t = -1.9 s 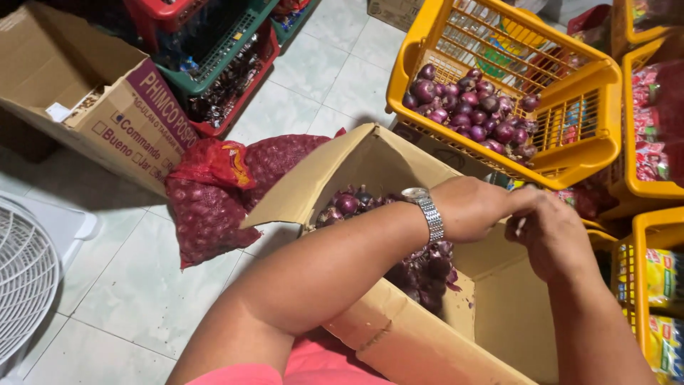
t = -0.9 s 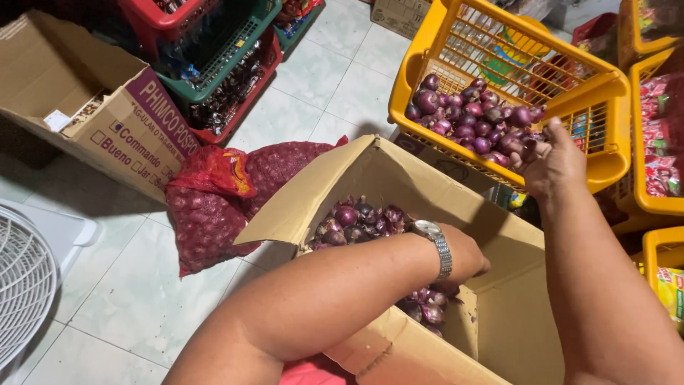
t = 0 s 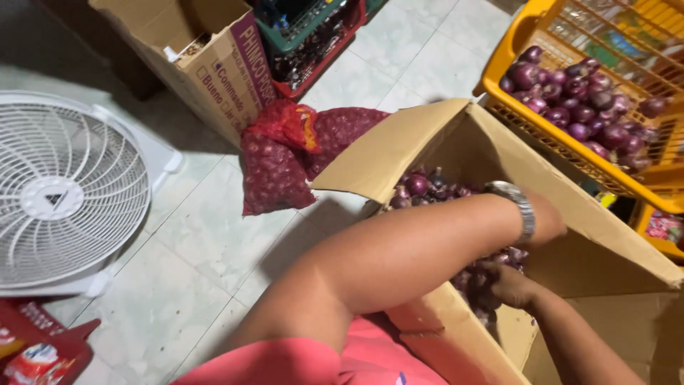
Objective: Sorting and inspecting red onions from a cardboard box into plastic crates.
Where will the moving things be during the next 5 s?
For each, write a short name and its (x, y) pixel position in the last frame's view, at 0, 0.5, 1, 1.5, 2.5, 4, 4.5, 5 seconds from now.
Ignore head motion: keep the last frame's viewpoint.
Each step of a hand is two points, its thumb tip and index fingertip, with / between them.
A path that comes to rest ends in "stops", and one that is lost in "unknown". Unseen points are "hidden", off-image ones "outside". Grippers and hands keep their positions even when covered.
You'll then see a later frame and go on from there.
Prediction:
dark red onion: (484, 277) (589, 232) (592, 235) (622, 229) (637, 233) (610, 227) (612, 213) (621, 221)
left hand: (554, 238)/(556, 234) (546, 203)/(566, 197) (584, 227)/(619, 212) (607, 223)/(605, 209) (581, 230)/(580, 221) (613, 249)/(648, 212) (611, 237)/(636, 194) (603, 242)/(622, 210)
right hand: (482, 297)/(465, 272) (601, 230)/(594, 220) (625, 218)/(587, 226) (661, 214)/(622, 207) (666, 216)/(634, 203) (648, 213)/(598, 207) (644, 220)/(614, 201) (627, 225)/(612, 207)

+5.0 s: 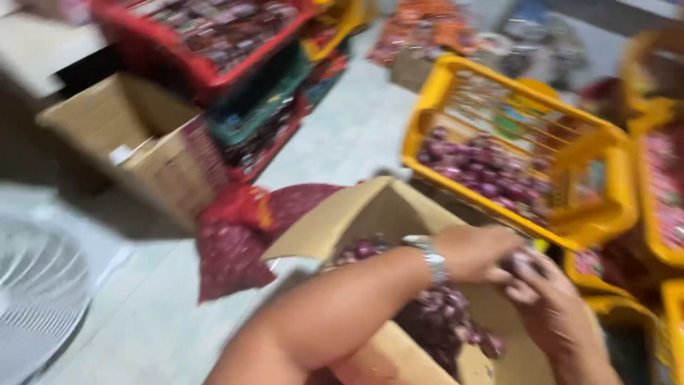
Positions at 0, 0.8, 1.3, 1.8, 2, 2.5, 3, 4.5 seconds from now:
dark red onion: (520, 263) (525, 259) (518, 262) (504, 256) (505, 257) (503, 258) (497, 253) (514, 265)
left hand: (509, 284)/(518, 254) (513, 276)/(537, 241) (503, 276)/(532, 242) (503, 273)/(526, 240) (501, 275)/(525, 242) (497, 272)/(522, 241) (492, 263)/(520, 236) (500, 258)/(499, 249)
right hand: (525, 266)/(514, 251) (548, 270)/(548, 259) (521, 281)/(529, 258) (512, 274)/(523, 263) (519, 279)/(528, 262) (522, 273)/(536, 255) (510, 270)/(502, 265) (497, 275)/(513, 253)

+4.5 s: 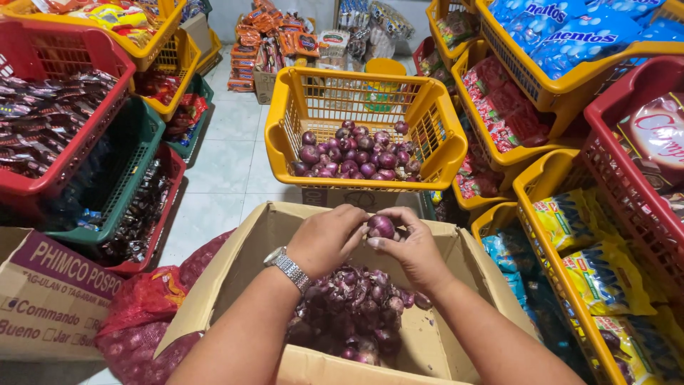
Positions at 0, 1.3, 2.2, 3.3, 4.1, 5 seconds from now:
left hand: (364, 229)/(362, 221) (359, 223)/(356, 217) (358, 274)/(368, 272) (368, 240)/(371, 226) (376, 243)/(382, 217) (372, 240)/(377, 211)
right hand: (372, 243)/(378, 217) (385, 249)/(375, 219) (417, 156)/(406, 159) (388, 221)/(376, 234) (381, 257)/(384, 219) (387, 239)/(382, 216)

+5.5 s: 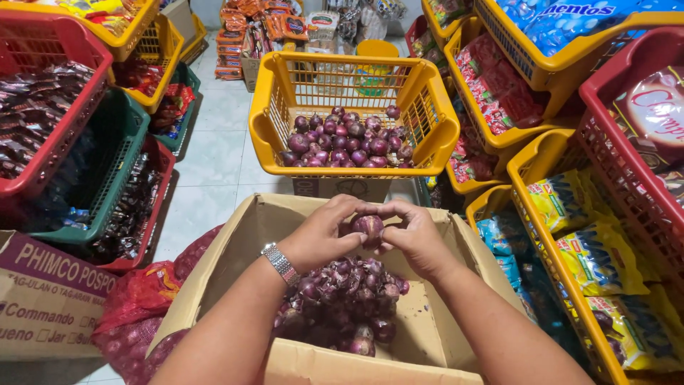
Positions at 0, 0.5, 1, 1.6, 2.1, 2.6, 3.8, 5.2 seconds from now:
glossy purple-red onion: (368, 228) (368, 219) (371, 226) (374, 226) (353, 205) (364, 219) (373, 211) (374, 217)
left hand: (361, 238)/(372, 209) (358, 225)/(371, 199) (365, 235)/(375, 204) (370, 238)/(379, 209) (351, 215)/(354, 188) (366, 234)/(373, 202) (359, 228)/(367, 195) (354, 224)/(354, 210)
right hand: (376, 230)/(367, 214) (385, 225)/(381, 207) (392, 222)/(387, 190) (409, 218)/(403, 185) (419, 228)/(405, 201) (382, 225)/(382, 231) (380, 215)/(375, 195) (374, 222)/(375, 201)

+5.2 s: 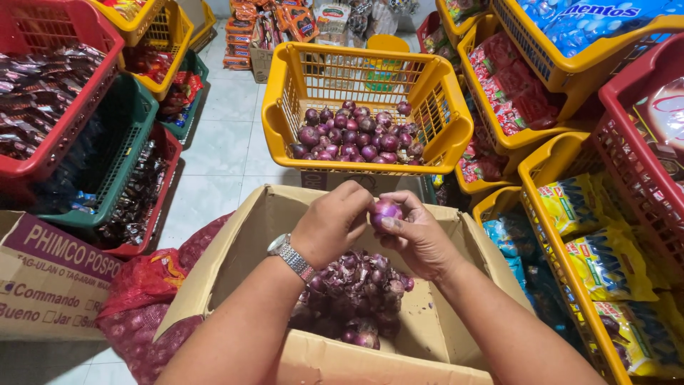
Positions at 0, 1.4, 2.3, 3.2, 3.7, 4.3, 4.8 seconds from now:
large red onion: hidden hidden hidden hidden hidden (405, 217) (389, 209)
left hand: (366, 221)/(367, 207) (383, 241)/(389, 207) (368, 235)/(369, 242) (364, 195)/(368, 182) (371, 204)/(377, 192) (380, 225)/(389, 201) (377, 226)/(384, 186)
right hand: (386, 220)/(386, 199) (380, 240)/(379, 203) (373, 278)/(383, 243) (403, 312)/(390, 285) (376, 266)/(369, 266) (422, 188)/(399, 199) (402, 223)/(389, 187)

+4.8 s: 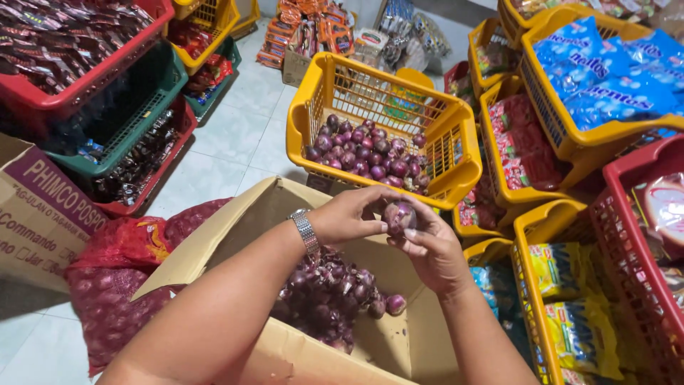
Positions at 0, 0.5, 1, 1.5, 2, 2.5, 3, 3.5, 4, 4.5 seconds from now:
large red onion: (400, 217) (399, 218) (398, 225) (396, 225) (400, 208) (402, 222) (398, 220) (403, 222) (400, 233) hidden
left hand: (385, 230)/(400, 195) (387, 231)/(400, 199) (382, 229)/(398, 209) (389, 216)/(388, 208) (384, 197)/(385, 195) (390, 204)/(391, 201) (385, 200)/(388, 204) (391, 201)/(393, 208) (351, 161)/(353, 166) (370, 298)/(382, 286)
right hand: (410, 232)/(403, 197) (400, 236)/(402, 203) (405, 223)/(399, 206) (386, 231)/(394, 210) (417, 211)/(393, 200) (381, 229)/(407, 209) (386, 235)/(399, 210) (404, 232)/(410, 204) (409, 235)/(409, 216) (389, 247)/(381, 251)

